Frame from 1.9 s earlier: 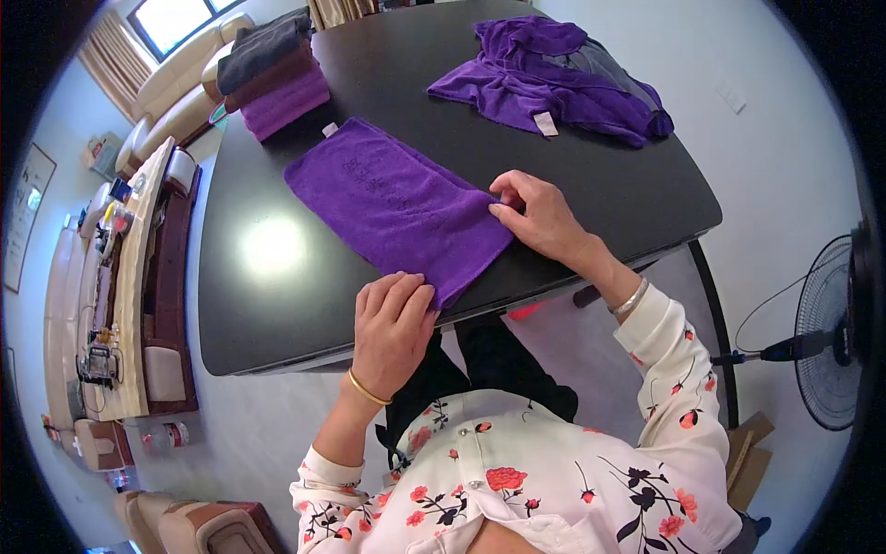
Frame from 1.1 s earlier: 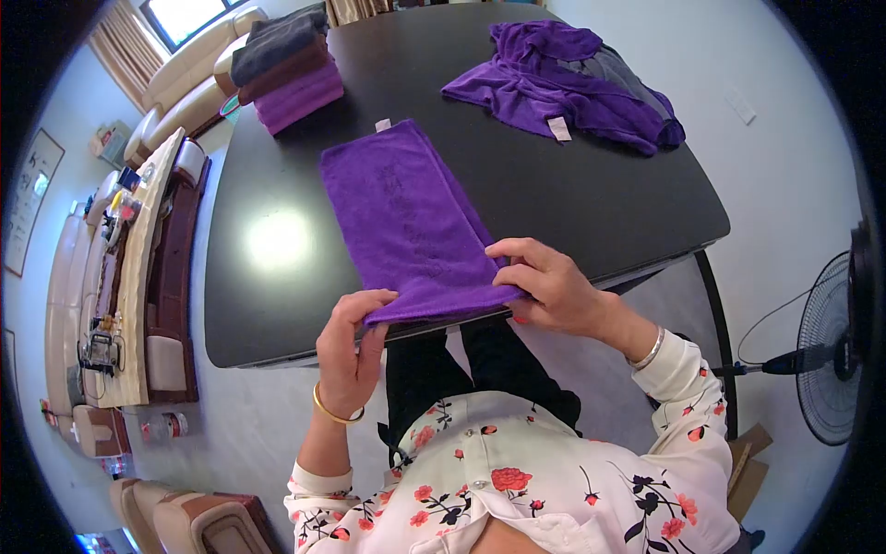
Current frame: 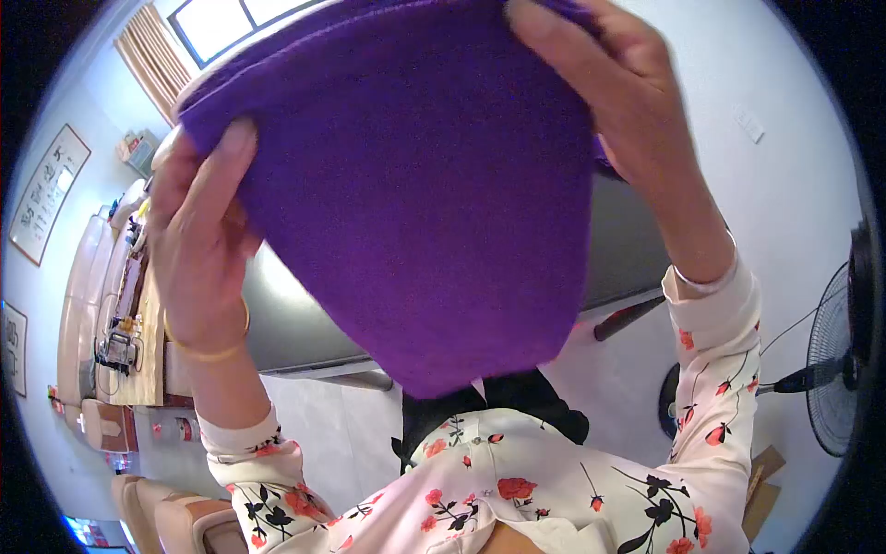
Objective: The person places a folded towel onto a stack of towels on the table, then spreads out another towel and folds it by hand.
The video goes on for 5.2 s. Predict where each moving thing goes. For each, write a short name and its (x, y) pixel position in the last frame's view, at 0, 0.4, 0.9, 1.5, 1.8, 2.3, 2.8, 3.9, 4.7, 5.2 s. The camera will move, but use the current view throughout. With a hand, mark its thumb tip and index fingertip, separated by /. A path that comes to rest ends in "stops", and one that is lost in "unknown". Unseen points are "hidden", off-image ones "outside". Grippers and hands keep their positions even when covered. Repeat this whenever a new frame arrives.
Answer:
purple towel with white tag: (415, 187) (376, 64) (441, 243) (448, 244) (447, 244) (444, 238) (446, 234) (457, 259) (457, 255) (466, 295)
left hand: (238, 141)/(245, 109) (247, 18)/(254, 9) (389, 343)/(411, 324) (400, 282)/(391, 255) (398, 277)/(377, 246) (448, 328)/(434, 248) (407, 307)/(418, 266) (397, 290)/(398, 257) (423, 340)/(418, 281) (426, 366)/(422, 328)
right hand: (515, 2)/(510, 35) outside (523, 320)/(521, 306) (498, 239)/(507, 241) (492, 232)/(502, 234) (473, 312)/(459, 244) (498, 298)/(483, 267) (497, 242)/(506, 238) (519, 313)/(503, 286) (478, 276)/(473, 245)

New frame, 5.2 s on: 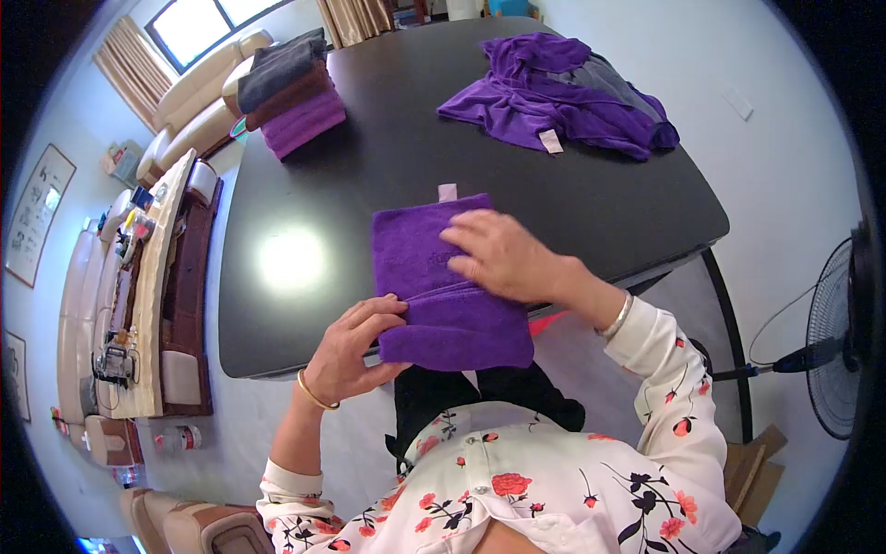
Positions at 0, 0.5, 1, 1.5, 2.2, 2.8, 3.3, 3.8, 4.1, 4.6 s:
purple towel with white tag: (446, 287) (436, 281) (428, 254) (434, 237) (417, 216) (395, 230) (390, 235) (331, 182) (326, 156) (323, 145)
left hand: (408, 363)/(402, 324) (402, 348)/(398, 313) (378, 264)/(366, 242) (391, 223)/(370, 199) (402, 283)/(386, 234) (423, 275)/(409, 222) (430, 287)/(410, 223) (356, 208)/(336, 167) (346, 174)/(328, 141) (343, 163)/(323, 135)
right hand: (458, 266)/(452, 235) (495, 377)/(469, 309) (490, 251)/(489, 234) (489, 213)/(489, 192) (477, 220)/(462, 184) (449, 247)/(445, 212) (435, 214)/(441, 190) (430, 198)/(433, 183) (431, 206)/(433, 195) (432, 209)/(434, 200)

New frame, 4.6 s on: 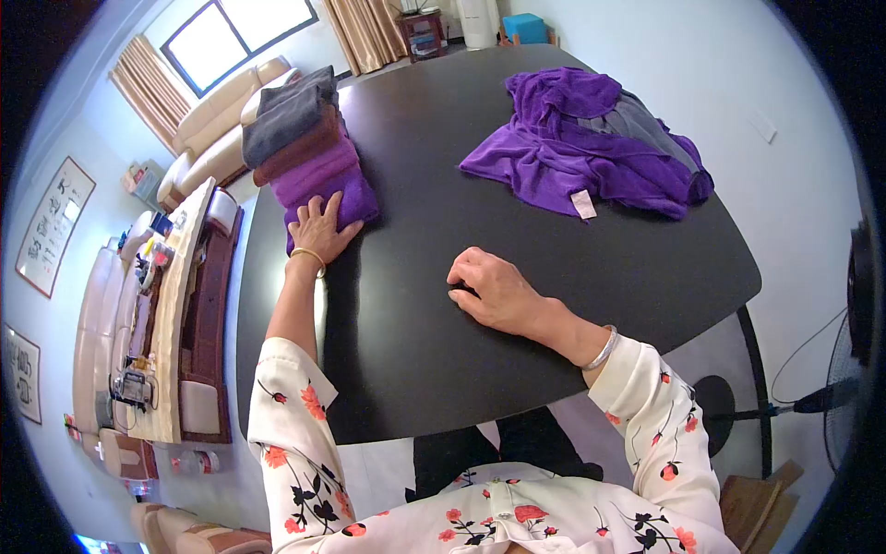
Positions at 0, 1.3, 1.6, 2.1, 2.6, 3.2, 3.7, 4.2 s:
purple towel with printed lettering: (537, 165) (559, 177) (563, 226) (492, 277) (478, 280) (477, 287) (478, 286) (442, 327)
left hand: (360, 225)/(336, 193) (518, 208)/(523, 199) (439, 269)/(431, 272) (311, 323)/(338, 279) (353, 266)/(373, 246) (369, 281)/(365, 265) (342, 245)/(350, 248) (370, 282)/(377, 270)
right hand: (455, 294)/(458, 283) (456, 298)/(451, 282) (466, 288)/(457, 267) (488, 286)/(483, 250) (490, 291)/(487, 248) (493, 296)/(489, 251) (480, 302)/(482, 268) (441, 266)/(436, 247)

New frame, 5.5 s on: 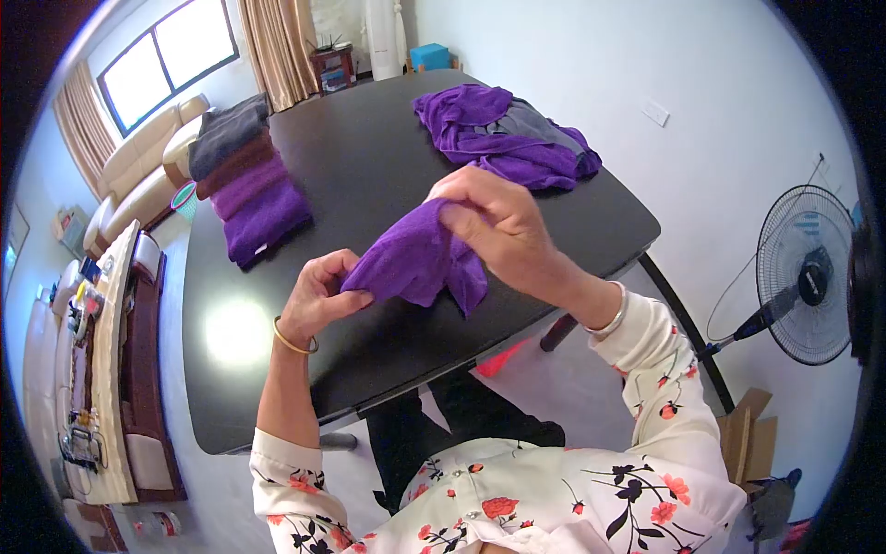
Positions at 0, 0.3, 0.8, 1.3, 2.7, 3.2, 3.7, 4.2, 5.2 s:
purple towel with printed lettering: (422, 256) (488, 234) (636, 197) (630, 224) (417, 267) (444, 272) (486, 282) (467, 281) (479, 263)
left hand: (370, 298)/(364, 285) (393, 255)/(392, 241) (407, 195)/(400, 190) (356, 187)/(362, 180) (314, 301)/(296, 300) (379, 269)/(402, 230) (457, 279)/(459, 262) (451, 248)/(445, 245) (460, 277)/(444, 273)
right hand: (442, 213)/(442, 207) (542, 202)/(537, 207) (792, 155)/(763, 120) (788, 151)/(768, 134) (490, 224)/(493, 232) (461, 227)/(460, 236) (476, 224)/(476, 224) (471, 254)/(471, 250) (502, 217)/(507, 213)

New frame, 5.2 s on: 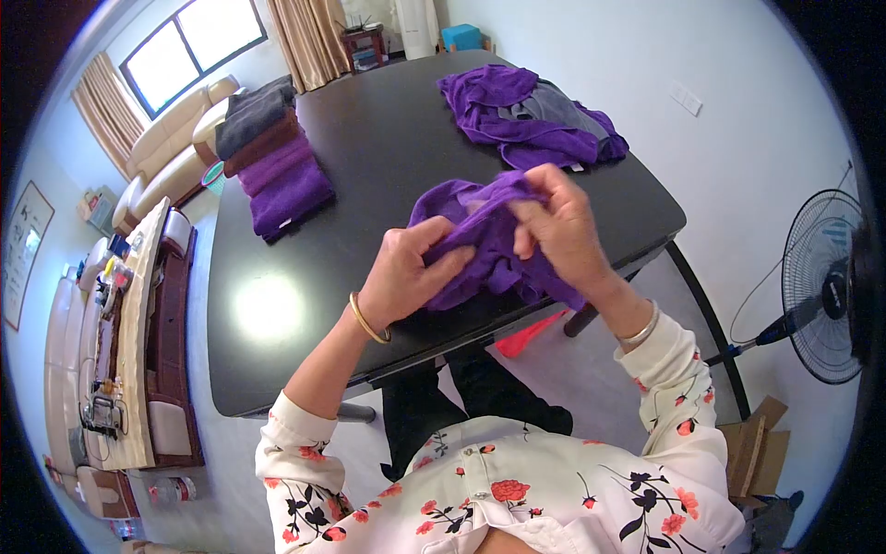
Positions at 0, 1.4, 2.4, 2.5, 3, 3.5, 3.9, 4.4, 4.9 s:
purple towel with printed lettering: (485, 242) (504, 216) (441, 217) (439, 234) (461, 289) (465, 303) (450, 292) (427, 267) (427, 295)
left hand: (466, 256)/(452, 251) (271, 214)/(254, 203) (61, 197)/(64, 143) (105, 170)/(114, 138) (327, 178)/(315, 149) (503, 178)/(485, 136) (466, 131)/(439, 127) (376, 81)/(367, 79) (310, 123)/(307, 125)
right hand: (508, 198)/(514, 194) (693, 76)/(681, 77) (758, 82)/(720, 60) (689, 77)/(664, 64) (541, 135)/(539, 138) (497, 145)/(499, 134) (488, 230)/(495, 210) (508, 336)/(498, 315) (534, 345)/(541, 330)

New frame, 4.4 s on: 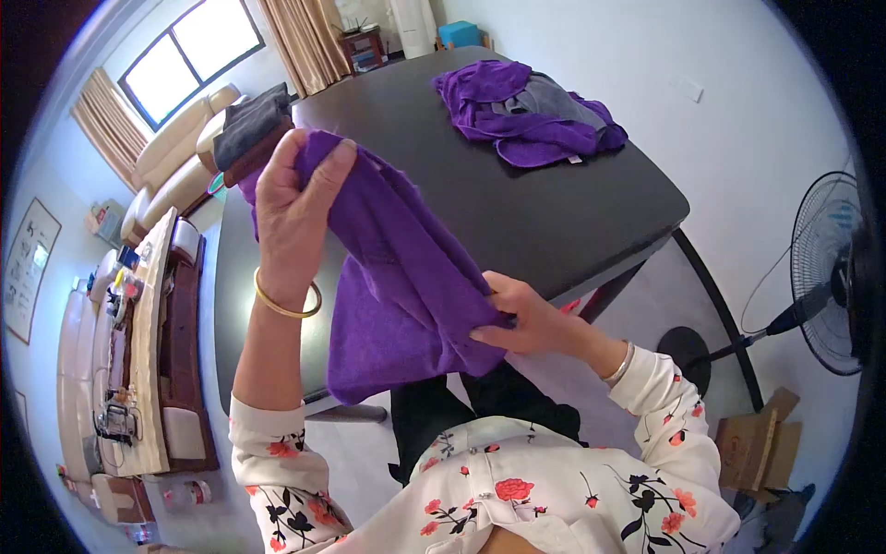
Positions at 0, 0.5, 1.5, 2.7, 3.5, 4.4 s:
purple towel with printed lettering: (399, 284) (400, 306) (432, 267) (397, 289) (427, 298) (402, 315)
left hand: (345, 148)/(340, 144) (301, 179)/(299, 179) (224, 176)/(235, 168) (193, 249)/(193, 235) (254, 288)/(251, 275) (305, 262)/(308, 254)
right hand: (477, 336)/(469, 318) (499, 344)/(506, 331) (581, 215)/(593, 211) (568, 185)/(572, 178) (566, 195)/(587, 184) (505, 250)/(495, 247)

